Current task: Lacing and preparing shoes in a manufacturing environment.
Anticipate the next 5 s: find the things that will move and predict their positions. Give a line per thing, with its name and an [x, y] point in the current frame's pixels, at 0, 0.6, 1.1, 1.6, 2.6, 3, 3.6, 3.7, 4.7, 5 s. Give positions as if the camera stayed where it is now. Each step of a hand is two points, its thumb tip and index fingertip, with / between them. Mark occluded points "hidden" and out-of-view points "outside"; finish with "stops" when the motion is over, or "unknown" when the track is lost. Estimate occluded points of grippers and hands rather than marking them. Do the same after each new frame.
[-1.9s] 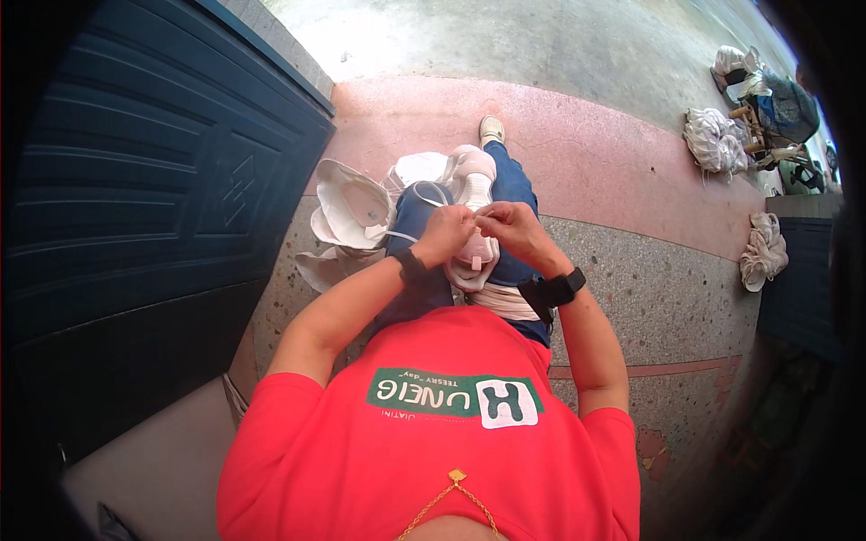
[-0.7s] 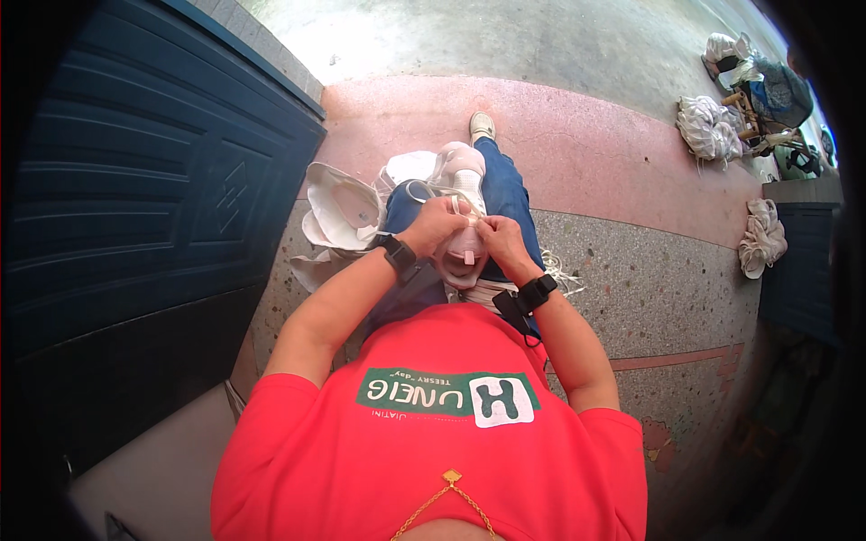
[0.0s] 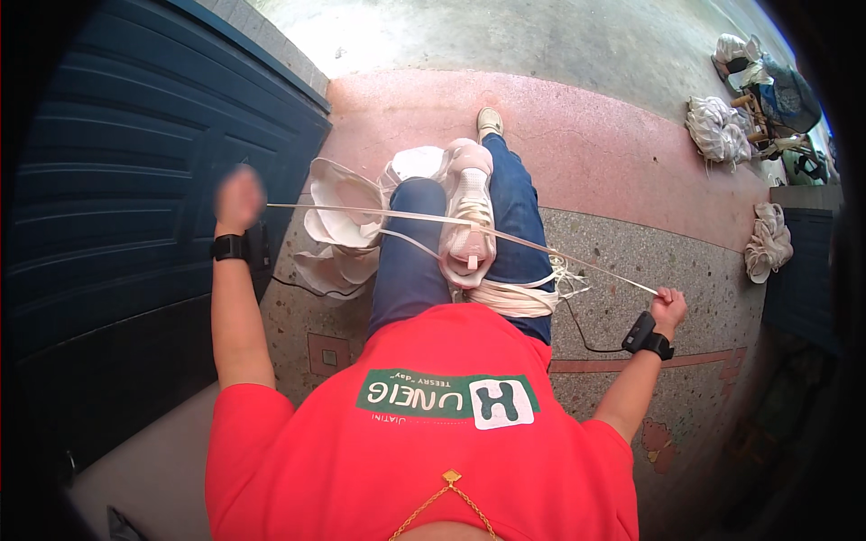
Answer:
white shoelace: [471, 223] [470, 209] [475, 218] [471, 219] [490, 216] [485, 205] [460, 215] [458, 212] [470, 220] [472, 220]
left hand: [253, 166]/[256, 166] [455, 214]/[446, 213] [465, 195]/[454, 204] [434, 212]/[432, 219] [481, 221]/[479, 215] [482, 223]/[481, 217] [370, 122]/[379, 129] [287, 103]/[303, 103] [436, 228]/[432, 230] [442, 231]/[440, 232]
right hand: [673, 284]/[674, 295] [498, 222]/[499, 221] [495, 238]/[501, 244] [519, 238]/[523, 233] [492, 224]/[496, 215] [485, 214]/[485, 211] [488, 224]/[489, 213] [484, 223]/[488, 209] [503, 231]/[503, 232] [503, 234]/[500, 233]

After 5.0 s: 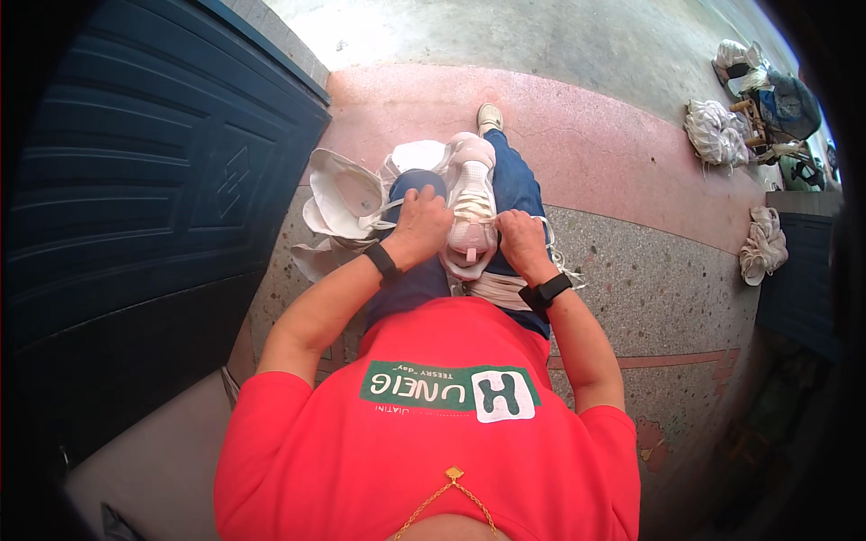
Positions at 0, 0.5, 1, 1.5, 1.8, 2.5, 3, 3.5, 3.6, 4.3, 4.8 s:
white shoelace: [472, 214] [471, 214] [488, 213] [505, 210] [492, 201] [470, 196] [463, 205] [454, 217] [453, 227] [477, 217] [477, 212]
left hand: [442, 224]/[440, 225] [450, 233]/[443, 226] [473, 199]/[472, 190] [502, 209]/[506, 189] [500, 172]/[494, 157] [439, 209]/[451, 190] [438, 206]/[444, 196] [441, 206]/[451, 201] [471, 211]/[481, 205] [335, 103]/[347, 113] [430, 228]/[428, 230]
right hand: [503, 228]/[500, 227] [494, 237]/[504, 238] [503, 235]/[502, 225] [499, 238]/[497, 230] [493, 230]/[493, 229] [519, 184]/[509, 191] [452, 227]/[453, 230] [599, 195]/[603, 216] [662, 197]/[653, 219] [609, 188]/[598, 188] [507, 230]/[509, 233]

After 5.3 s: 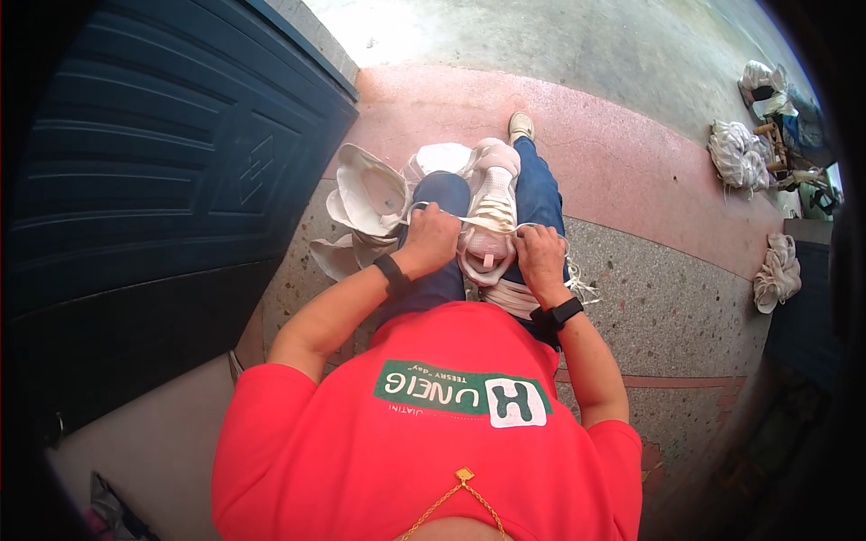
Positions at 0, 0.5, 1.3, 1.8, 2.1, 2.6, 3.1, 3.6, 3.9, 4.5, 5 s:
white shoelace: [490, 220] [489, 221] [494, 197] [492, 213] [492, 213] [492, 213] [492, 213] hidden hidden hidden hidden
white and pink shoe upper: [372, 189] [372, 189] [372, 189] [376, 192] [369, 188] [418, 200] [447, 190] [493, 214] [488, 244] [482, 219] [489, 226]
white shoelace: hidden hidden hidden hidden hidden hidden hidden [524, 256] [630, 271] [552, 259] [510, 263]
left hand: [453, 233]/[449, 235] [468, 242]/[461, 235] [501, 180]/[498, 184] [353, 155]/[343, 157] [338, 157]/[334, 156] [413, 167]/[425, 132] [370, 211]/[372, 208] [456, 263]/[467, 240] [466, 310]/[480, 285] [483, 288]/[491, 267] [477, 261]/[480, 261]
right hand: [516, 242]/[520, 239] [512, 249]/[519, 245] [511, 186]/[513, 187] [523, 291]/[525, 285] [531, 281]/[532, 281] [438, 235]/[446, 212] [451, 207]/[450, 219] [533, 207]/[525, 212] [692, 271]/[688, 264] [506, 260]/[517, 248] [467, 306]/[458, 293]

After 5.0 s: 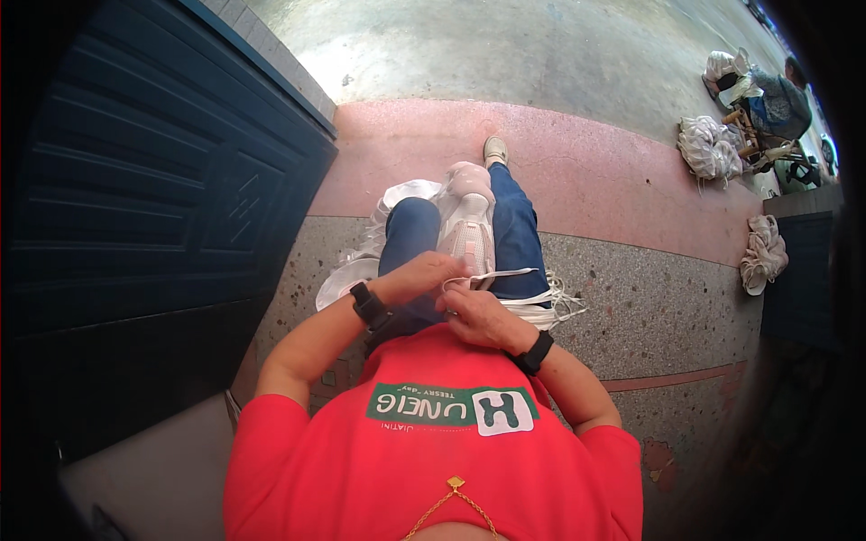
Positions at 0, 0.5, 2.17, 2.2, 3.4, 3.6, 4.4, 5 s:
white shoelace: [490, 275] [506, 256] [483, 218] [483, 219] [472, 223] stops
left hand: [459, 276]/[462, 277] [484, 287]/[486, 285] [478, 227]/[470, 226] [478, 227]/[470, 226] [350, 188]/[352, 185] [191, 200]/[195, 201] [456, 230]/[456, 232] [455, 220]/[451, 222]
right hand: [455, 318]/[445, 308] [549, 211]/[536, 212] [493, 226]/[495, 229] [493, 226]/[495, 228] [575, 243]/[570, 239] [704, 273]/[701, 263] [505, 234]/[503, 236] [503, 233]/[503, 232]

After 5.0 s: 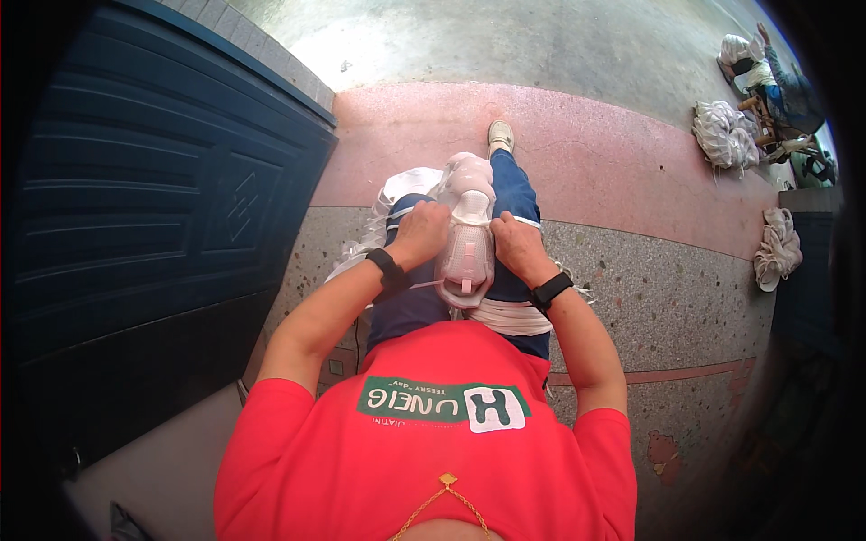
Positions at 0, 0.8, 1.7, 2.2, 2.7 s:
white shoelace: [471, 223] [469, 223] [494, 216] [510, 200] [486, 201]
left hand: [447, 220]/[443, 221] [456, 240]/[447, 231] [486, 205]/[490, 192] [501, 199]/[498, 174] [487, 194]/[484, 172]
right hand: [499, 234]/[499, 232] [487, 241]/[492, 234] stops

